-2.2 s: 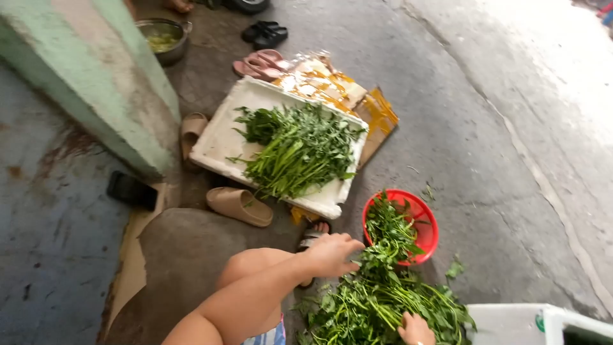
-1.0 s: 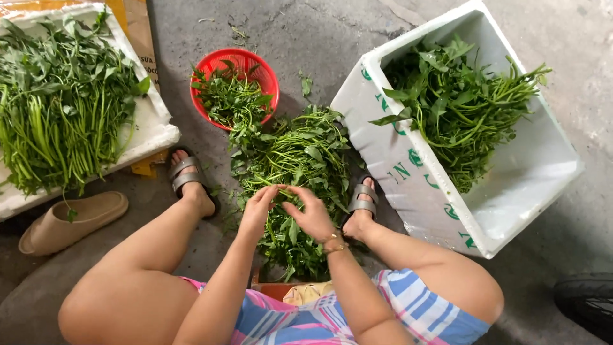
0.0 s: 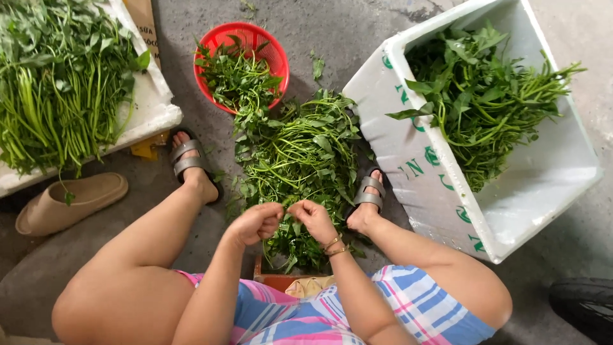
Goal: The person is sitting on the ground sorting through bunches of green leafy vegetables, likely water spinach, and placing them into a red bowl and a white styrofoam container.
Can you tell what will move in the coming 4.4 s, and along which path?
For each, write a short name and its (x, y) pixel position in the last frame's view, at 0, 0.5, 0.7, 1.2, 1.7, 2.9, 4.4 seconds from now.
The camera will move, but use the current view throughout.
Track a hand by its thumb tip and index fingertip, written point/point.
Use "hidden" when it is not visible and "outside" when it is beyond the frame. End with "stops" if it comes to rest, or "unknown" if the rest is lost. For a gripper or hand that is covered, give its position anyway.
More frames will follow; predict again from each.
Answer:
bunch of trimmed water spinach stems: (280, 211) (230, 188) (247, 192) (260, 205) (231, 189) (251, 197) (237, 175)
left hand: (281, 204)/(278, 216) (241, 182)/(251, 185) (255, 185)/(253, 187) (244, 187)/(252, 189) (222, 178)/(231, 181) (267, 181)/(267, 183) (216, 147)/(211, 151)
right hand: (292, 206)/(291, 209) (278, 187)/(282, 184) (275, 193)/(276, 195) (295, 214)/(294, 205) (280, 198)/(282, 196) (310, 178)/(311, 180) (286, 220)/(287, 231)

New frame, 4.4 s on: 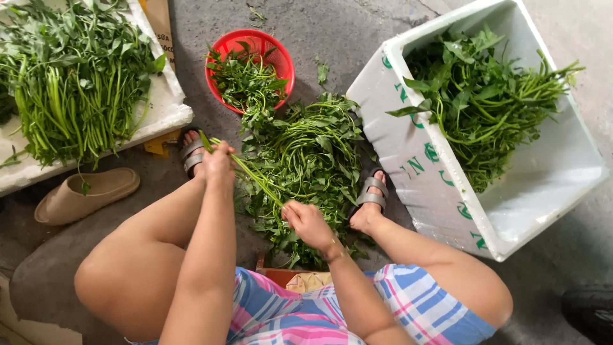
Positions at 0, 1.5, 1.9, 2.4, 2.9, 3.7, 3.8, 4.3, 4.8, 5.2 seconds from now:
bunch of trimmed water spinach stems: (239, 168) (273, 190) (264, 187) (252, 184) (240, 173) (242, 178) (235, 179) (246, 179) (260, 179) (251, 184)
left hand: (221, 143)/(217, 146) (292, 198)/(285, 194) (276, 175)/(279, 185) (246, 161)/(249, 168) (256, 169)/(254, 171) (253, 177)/(253, 180) (245, 172)/(248, 178) (253, 166)/(252, 178) (266, 172)/(267, 179) (253, 168)/(254, 171)
right hand: (284, 211)/(285, 221) (300, 194)/(294, 168) (286, 188)/(282, 191) (286, 212)/(288, 220) (289, 199)/(298, 182) (290, 212)/(289, 203) (299, 205)/(296, 195) (307, 199)/(306, 194) (293, 207)/(291, 194) (300, 195)/(295, 196)

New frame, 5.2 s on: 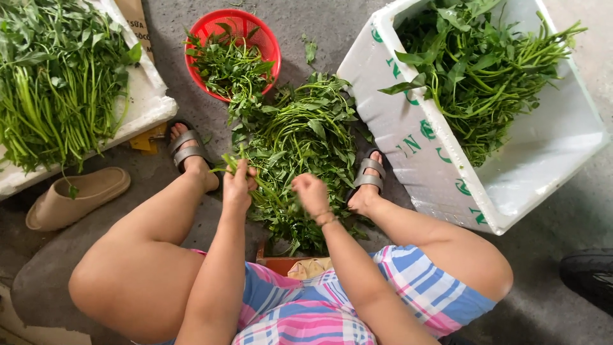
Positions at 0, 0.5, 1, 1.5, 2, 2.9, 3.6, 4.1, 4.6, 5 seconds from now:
bunch of trimmed water spinach stems: (243, 175) (245, 178) (181, 153) (230, 168) (229, 182) (248, 188) (265, 173) (264, 161) (253, 154) (236, 166)
clump of leafy trimmings: (245, 100) (245, 100) (245, 100) (245, 100) (245, 100) (245, 100) (238, 77) (233, 68) (237, 64) (237, 64)
left hand: (243, 159)/(245, 162) (232, 158)/(242, 162) (162, 137)/(169, 138) (233, 147)/(234, 143) (228, 161)/(232, 160) (270, 181)/(273, 170) (272, 171)/(262, 173) (269, 157)/(268, 161) (265, 148)/(273, 161) (247, 157)/(254, 161)
right hand: (294, 183)/(289, 184) (268, 198)/(269, 206) (318, 211)/(311, 214) (319, 156)/(317, 156) (291, 86)/(290, 90) (287, 173)/(288, 171) (237, 87)/(255, 70) (245, 70)/(235, 50) (275, 74)/(280, 77) (305, 137)/(305, 130)

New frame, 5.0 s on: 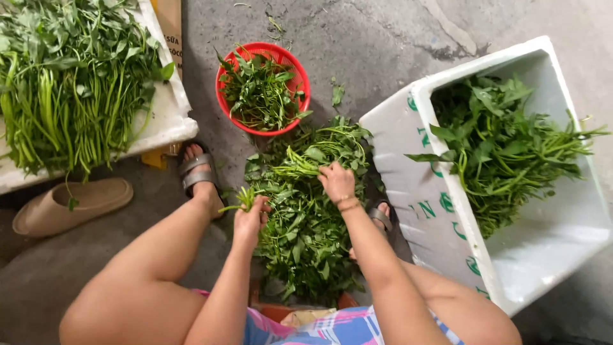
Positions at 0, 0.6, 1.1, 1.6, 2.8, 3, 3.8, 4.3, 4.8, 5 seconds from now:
bunch of trimmed water spinach stems: (249, 203) (275, 211) (280, 234) (280, 227) (256, 210) (265, 213) (239, 198) (271, 211) (249, 200) (269, 203)
left hand: (261, 196)/(268, 200) (284, 205)/(288, 211) (300, 227)/(298, 227) (295, 212)/(297, 212) (270, 191)/(274, 198) (281, 201)/(285, 211) (242, 177)/(247, 188) (295, 217)/(292, 211) (258, 190)/(265, 196) (284, 198)/(278, 210)
right hand: (319, 177)/(320, 170) (314, 214)/(312, 209) (315, 209)/(313, 208) (324, 216)/(327, 211) (317, 245)/(324, 231) (281, 233)/(287, 213) (316, 271)/(317, 271) (279, 201)/(274, 186) (304, 168)/(303, 176) (315, 193)/(309, 200)

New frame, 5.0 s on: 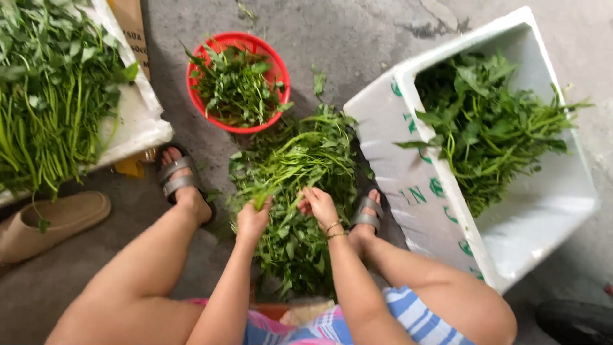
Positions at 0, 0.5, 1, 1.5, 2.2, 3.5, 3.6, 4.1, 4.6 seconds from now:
bunch of trimmed water spinach stems: (259, 205) (276, 233) (253, 220) (222, 212) (214, 213) (207, 209) (202, 216) (218, 219) (270, 221)
left hand: (273, 199)/(269, 211) (291, 225)/(291, 234) (265, 198)/(270, 196) (230, 187)/(245, 196) (190, 185)/(202, 190) (150, 181)/(162, 190) (141, 184)/(155, 194) (173, 183)/(190, 198) (290, 221)/(289, 229)
right hand: (305, 189)/(300, 196) (324, 193)/(321, 195) (289, 192)/(291, 189) (311, 188)/(309, 185) (315, 189)/(327, 163) (271, 252)/(276, 221) (274, 252)/(276, 247) (273, 216)/(268, 200) (293, 207)/(289, 201)

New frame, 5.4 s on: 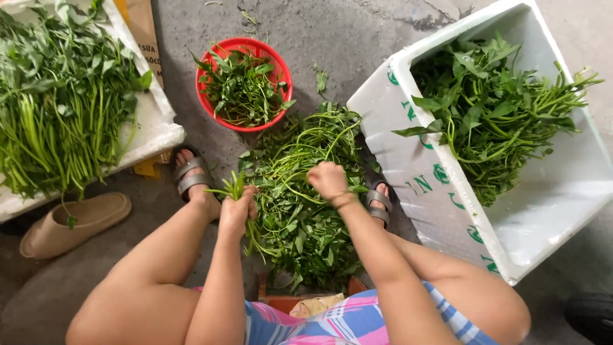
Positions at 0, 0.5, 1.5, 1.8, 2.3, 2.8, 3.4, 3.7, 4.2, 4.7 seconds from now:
bunch of trimmed water spinach stems: (242, 203) (246, 197) (260, 202) (254, 206) (240, 207) (244, 207) (208, 192) (225, 191) (260, 197) (251, 201)
left hand: (252, 189)/(257, 191) (255, 186)/(262, 191) (279, 191)/(280, 191) (276, 192)/(279, 198) (245, 182)/(253, 185) (240, 176)/(252, 182) (194, 166)/(207, 176) (228, 167)/(234, 189) (272, 181)/(274, 180) (263, 183)/(265, 184)
right hand: (308, 177)/(310, 176) (292, 113)/(292, 115) (314, 190)/(319, 185) (288, 206)/(290, 205) (322, 188)/(331, 170) (271, 221)/(274, 222) (311, 209)/(318, 194) (307, 175)/(311, 173) (316, 191)/(320, 195) (293, 200)/(293, 190)

